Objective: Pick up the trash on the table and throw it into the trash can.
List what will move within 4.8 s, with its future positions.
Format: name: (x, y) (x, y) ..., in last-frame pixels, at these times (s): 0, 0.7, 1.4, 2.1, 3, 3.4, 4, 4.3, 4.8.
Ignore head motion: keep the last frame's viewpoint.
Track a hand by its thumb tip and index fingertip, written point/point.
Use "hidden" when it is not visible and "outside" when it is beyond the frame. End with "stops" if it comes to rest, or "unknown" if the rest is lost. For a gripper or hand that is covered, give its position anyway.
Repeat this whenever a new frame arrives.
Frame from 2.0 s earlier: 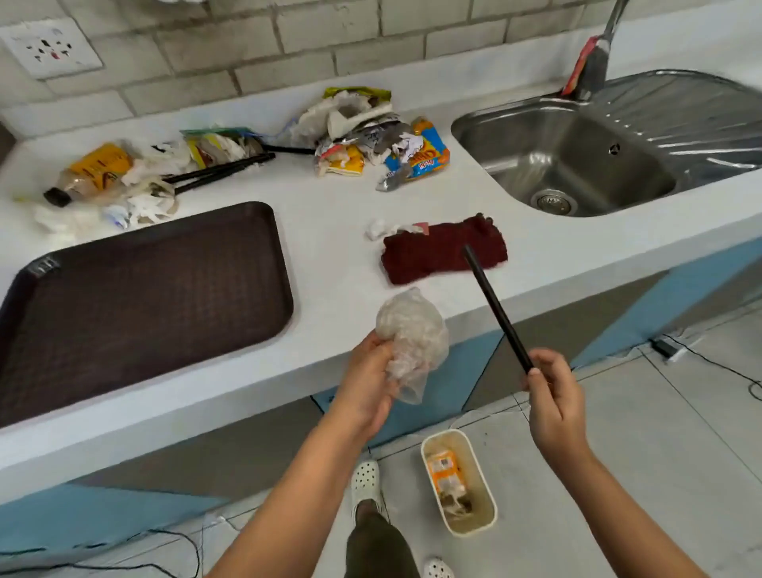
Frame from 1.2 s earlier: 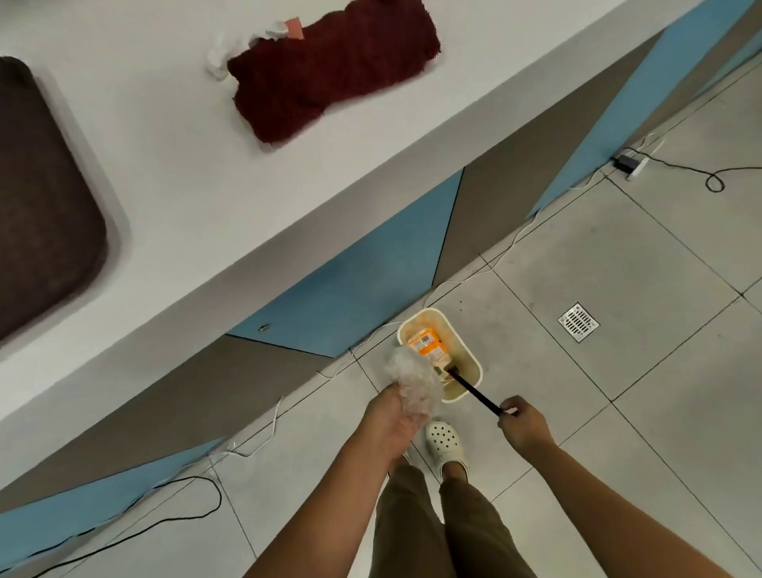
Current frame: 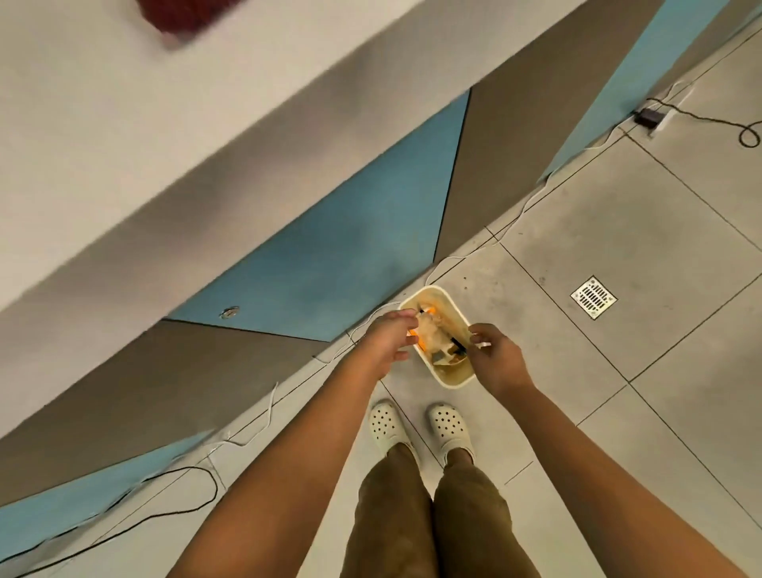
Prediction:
right hand: (473, 341)/(467, 325) outside outside outside outside outside outside outside outside

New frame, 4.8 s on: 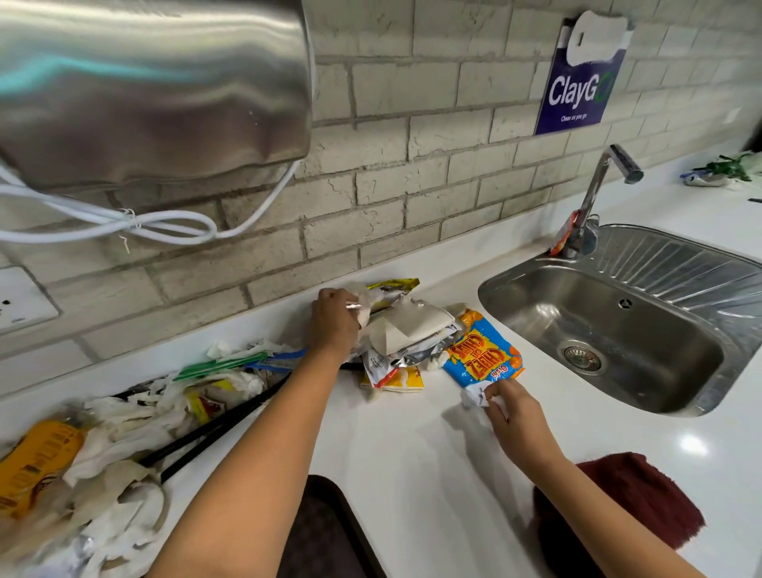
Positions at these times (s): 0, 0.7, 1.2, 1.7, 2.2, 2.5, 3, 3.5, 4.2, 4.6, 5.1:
small silver foil wrapper: (354, 306) (315, 312) (284, 316) (347, 352) (408, 441) (441, 414) (609, 563) outside outside outside outside
crumpled white printed paper: (479, 393) (497, 395) (481, 404) (489, 406) (501, 426) (561, 455) outside outside outside hidden hidden
large crumpled white tissue: (361, 305) (336, 349) (316, 357) (378, 384) (417, 444) (446, 427) (588, 536) outside outside outside outside
left hand: (348, 305)/(348, 296) (320, 345)/(309, 345) (284, 315)/(286, 315) (366, 362)/(364, 342) (411, 462)/(417, 437) (466, 434)/(466, 421) outside outside outside outside outside
right hand: (487, 399)/(485, 399) (508, 405)/(508, 405) (492, 412)/(489, 407) (502, 413)/(499, 412) (510, 435)/(512, 434) (569, 460)/(585, 469) outside outside outside outside outside

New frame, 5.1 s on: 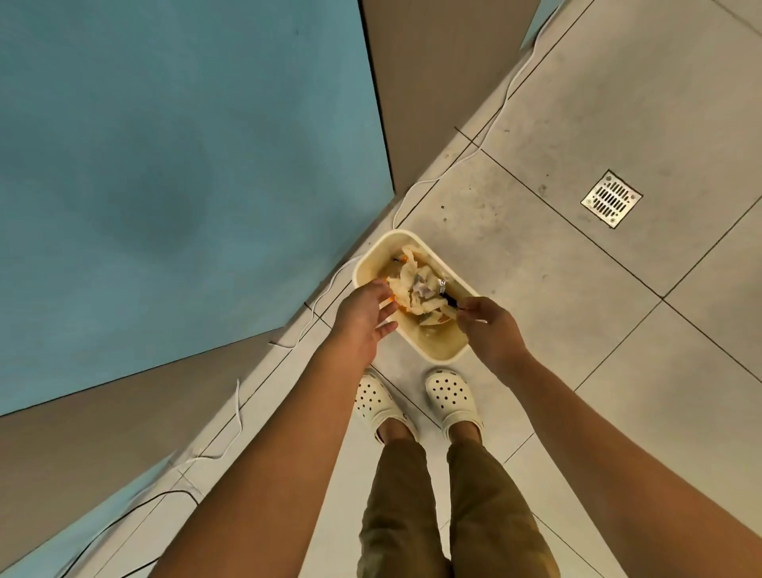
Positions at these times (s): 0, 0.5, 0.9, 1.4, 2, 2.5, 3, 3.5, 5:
right hand: (464, 314)/(456, 307) (489, 243)/(441, 144) unknown

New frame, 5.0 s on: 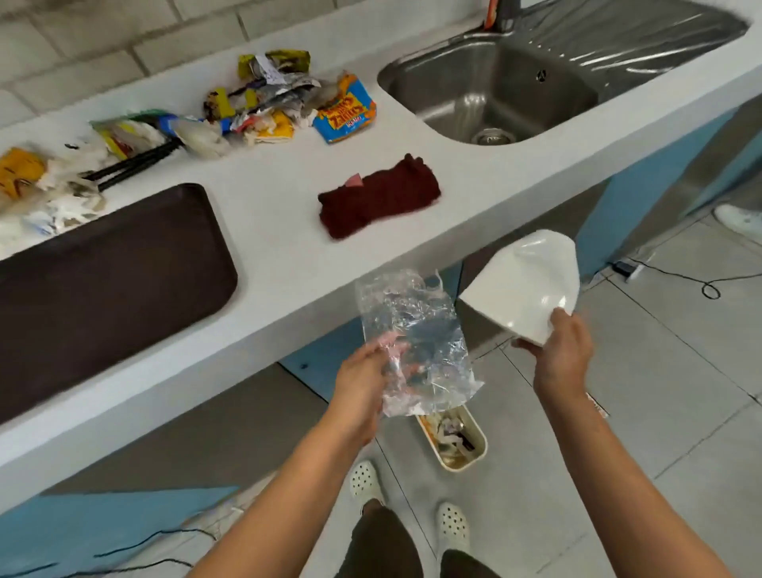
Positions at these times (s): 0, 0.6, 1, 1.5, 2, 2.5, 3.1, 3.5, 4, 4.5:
clear plastic wrapper: (417, 343) (433, 434) (437, 426) (435, 413) hidden hidden hidden hidden hidden hidden
white glossy paper sheet: (527, 286) (481, 441) (464, 429) (439, 430) stops
crumpled whitish plastic wrap: (202, 138) (202, 138) (202, 138) (202, 138) (202, 138) (202, 138) (202, 138) (202, 138) (200, 135) (217, 146)
left hand: (387, 354)/(402, 337) (426, 434)/(426, 427) (429, 427)/(426, 420) (424, 430)/(425, 432) (434, 404)/(439, 397) (374, 289)/(384, 280) (179, 203)/(185, 192) (159, 170)/(162, 160) (205, 142)/(199, 121) (208, 143)/(212, 130)
right hand: (552, 312)/(542, 307) (492, 447)/(495, 443) (472, 431)/(475, 420) (472, 448)/(474, 438) (464, 417)/(457, 404) (421, 288)/(411, 278) (279, 192)/(267, 184) (295, 150)/(290, 141) (347, 112)/(353, 103) (364, 118)/(376, 112)

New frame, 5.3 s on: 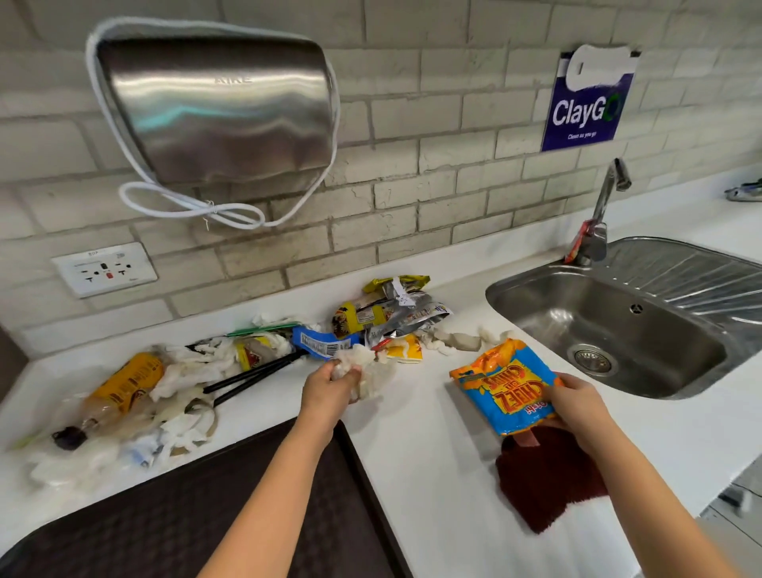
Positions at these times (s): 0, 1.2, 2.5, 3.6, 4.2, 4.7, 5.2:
crumpled whitish plastic wrap: (363, 369) (395, 380) (461, 474) outside outside outside outside
blue and orange Cheez Chips bag: (510, 386) (473, 420) (632, 561) outside outside outside outside
left hand: (357, 370)/(356, 360) (380, 364)/(380, 342) (456, 507)/(470, 481) outside outside outside outside
right hand: (542, 395)/(535, 382) (501, 397)/(484, 383) (674, 533)/(657, 513) outside outside outside outside

